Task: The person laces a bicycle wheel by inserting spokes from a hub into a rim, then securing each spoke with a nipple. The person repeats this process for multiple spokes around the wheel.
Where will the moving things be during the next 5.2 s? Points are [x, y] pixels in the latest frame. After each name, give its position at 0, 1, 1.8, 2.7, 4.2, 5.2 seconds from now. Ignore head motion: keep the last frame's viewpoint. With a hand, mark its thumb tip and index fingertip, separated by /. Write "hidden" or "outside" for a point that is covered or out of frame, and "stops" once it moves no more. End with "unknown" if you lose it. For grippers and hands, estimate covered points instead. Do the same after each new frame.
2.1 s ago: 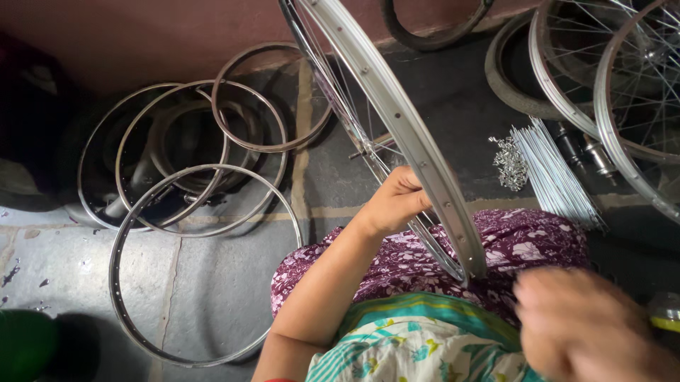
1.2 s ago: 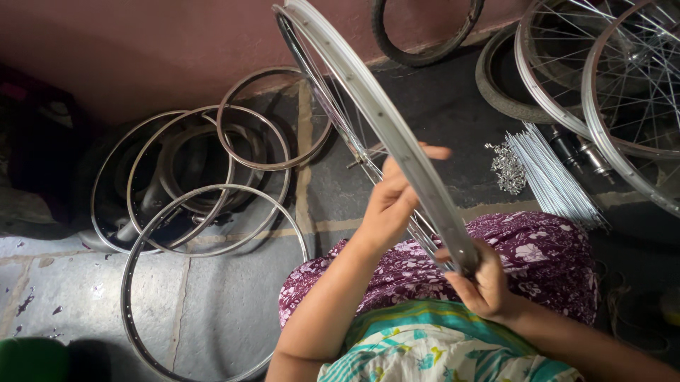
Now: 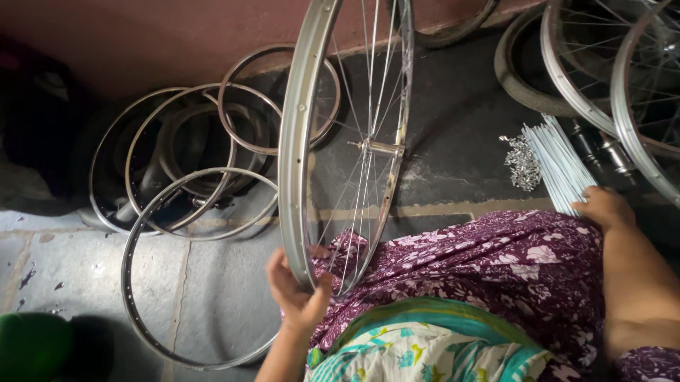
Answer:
partly laced silver bicycle wheel: [359, 143] [342, 134] [330, 143] [331, 145] [351, 146] [338, 164]
thin steel spoke: hidden [530, 72] [435, 135] [429, 137] [392, 137] [310, 161]
left hand: [327, 274]/[293, 244] [270, 233]/[238, 203] [251, 254]/[209, 213] [253, 256]/[209, 217] [324, 162]/[324, 150] [256, 149]/[244, 153]
right hand: [556, 199]/[573, 189] [554, 129]/[548, 121] [520, 121]/[495, 132] [510, 125]/[488, 132] [398, 146]/[394, 129] [386, 167]/[378, 146]

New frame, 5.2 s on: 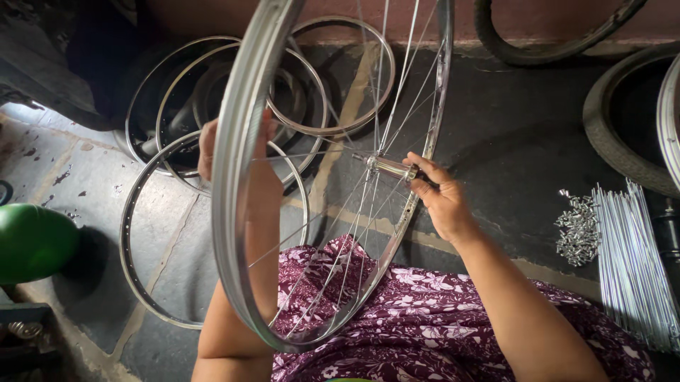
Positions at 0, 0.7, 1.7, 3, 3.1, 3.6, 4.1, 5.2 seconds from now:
partly laced silver bicycle wheel: [359, 162] [355, 163] [357, 161] [353, 175] [353, 179] [379, 186] [373, 192] [398, 188]
thin steel spoke: [319, 152] [326, 114] hidden hidden hidden hidden hidden hidden
small metal spoke nipple: hidden hidden hidden hidden hidden [380, 370] [404, 374] [460, 328]
left hand: [258, 120]/[248, 121] [301, 77]/[303, 64] [241, 273]/[262, 210] [287, 266]/[289, 196] [290, 263]/[297, 194] [383, 264]/[386, 205] [398, 288]/[417, 269] [435, 258]/[445, 256]
right hand: [411, 183]/[410, 157] [404, 187]/[402, 162] [411, 182]/[416, 149] [594, 178]/[596, 176] [590, 183]/[593, 180] [393, 373]/[390, 362] outside/[407, 371] [468, 335]/[476, 328]

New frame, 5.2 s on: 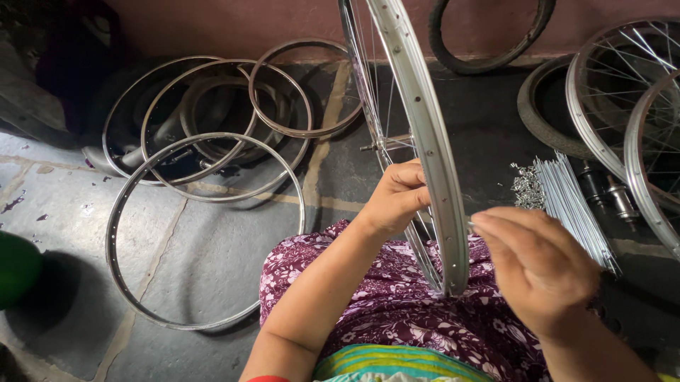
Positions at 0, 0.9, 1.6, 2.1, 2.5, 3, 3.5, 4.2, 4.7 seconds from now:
partly laced silver bicycle wheel: [404, 143] [404, 144] [404, 141] [404, 141] [403, 139] [402, 137] [404, 138] [397, 128] [362, 132]
small metal spoke nipple: [471, 223] [444, 204] hidden hidden hidden hidden hidden hidden hidden
left hand: [439, 193]/[445, 192] [441, 193]/[447, 196] [443, 192]/[457, 192] [441, 196]/[450, 199] [437, 199]/[449, 198] [431, 203]/[442, 211] [438, 201]/[445, 205] [434, 227]/[421, 155] [295, 243]/[292, 191]
right hand: [477, 229]/[483, 216] [448, 208]/[444, 200] [467, 220]/[478, 208] [492, 204]/[501, 186] [473, 207]/[476, 191] [472, 208]/[474, 191] [471, 210]/[472, 195] [499, 199]/[504, 185] [585, 216]/[600, 215]

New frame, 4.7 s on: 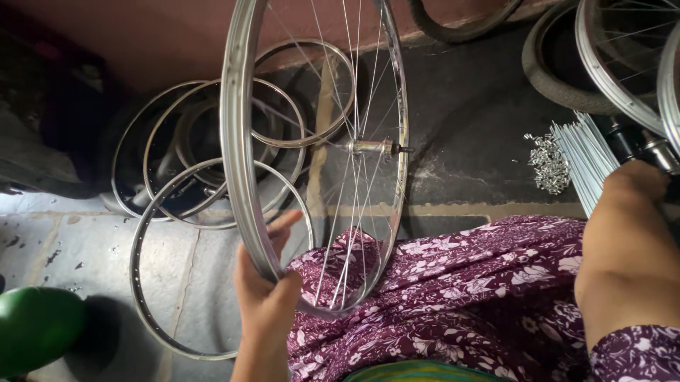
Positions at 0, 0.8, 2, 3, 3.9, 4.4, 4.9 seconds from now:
partly laced silver bicycle wheel: [342, 145] [354, 139] [330, 134] [345, 134] [357, 143] [355, 147] [356, 150]
thin steel spoke: hidden hidden [451, 133] [427, 130] [416, 136] [312, 151] [312, 113]
left hand: [293, 276]/[279, 224] [299, 269]/[261, 233] [248, 252]/[213, 207] [276, 263]/[242, 217] [346, 139]/[350, 133] [273, 144]/[274, 140] [282, 87]/[257, 97]
right hand: [621, 178]/[640, 174] [626, 177]/[643, 171] [475, 131]/[459, 130] [440, 124]/[427, 126] [414, 148]/[408, 126] [410, 150]/[401, 129] [407, 157]/[399, 135]

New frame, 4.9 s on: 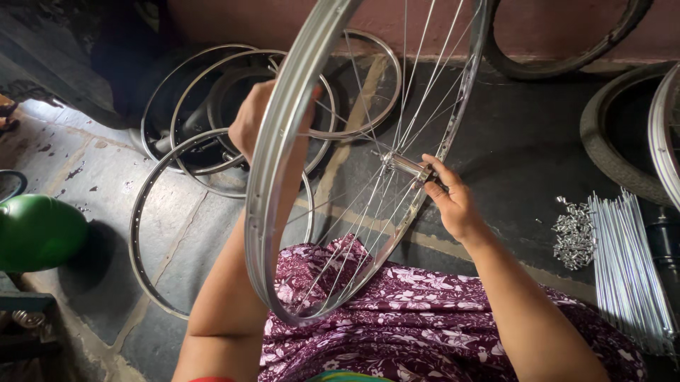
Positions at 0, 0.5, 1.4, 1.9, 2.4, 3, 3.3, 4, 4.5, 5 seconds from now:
partly laced silver bicycle wheel: [377, 161] [375, 161] [380, 155] [369, 164] [370, 165] [394, 173] [404, 178] stops
thin steel spoke: [338, 117] [359, 108] hidden hidden hidden hidden hidden hidden hidden hidden
small metal spoke nipple: hidden hidden hidden hidden hidden [419, 364] [425, 352] [435, 366] [451, 259] [427, 232]
left hand: [313, 84]/[287, 85] [356, 60]/[342, 44] [244, 215]/[293, 181] [301, 223]/[310, 188] [311, 217]/[319, 180] [423, 257]/[415, 209] [408, 247]/[425, 223] [431, 221]/[444, 220] [437, 211]/[450, 206] [440, 217]/[450, 217]
right hand: [426, 184]/[425, 158] [421, 188]/[424, 158] [431, 190]/[435, 150] [570, 219]/[589, 216] [577, 204]/[592, 204] [437, 361]/[428, 355] [434, 353]/[427, 349] [450, 362]/[443, 357] [464, 262]/[465, 251] [450, 236]/[427, 225]

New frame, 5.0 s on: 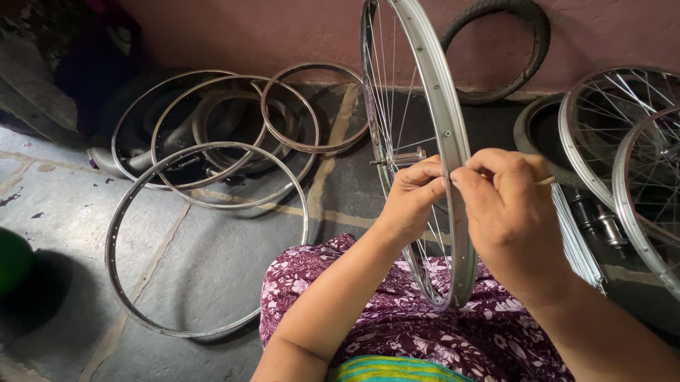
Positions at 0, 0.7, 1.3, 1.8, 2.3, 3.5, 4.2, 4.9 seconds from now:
left hand: [449, 182]/[454, 182] [443, 180]/[449, 177] [434, 179]/[444, 170] [436, 184]/[447, 172] [435, 183]/[446, 168] [433, 185]/[443, 174] [437, 179]/[450, 187] [431, 191]/[439, 181]
right hand: [468, 183]/[456, 172] [457, 189]/[450, 180] [456, 207]/[445, 185] [452, 215]/[467, 192] [457, 188]/[448, 176] [424, 293]/[452, 275] [427, 291]/[437, 283] [426, 292]/[429, 284]

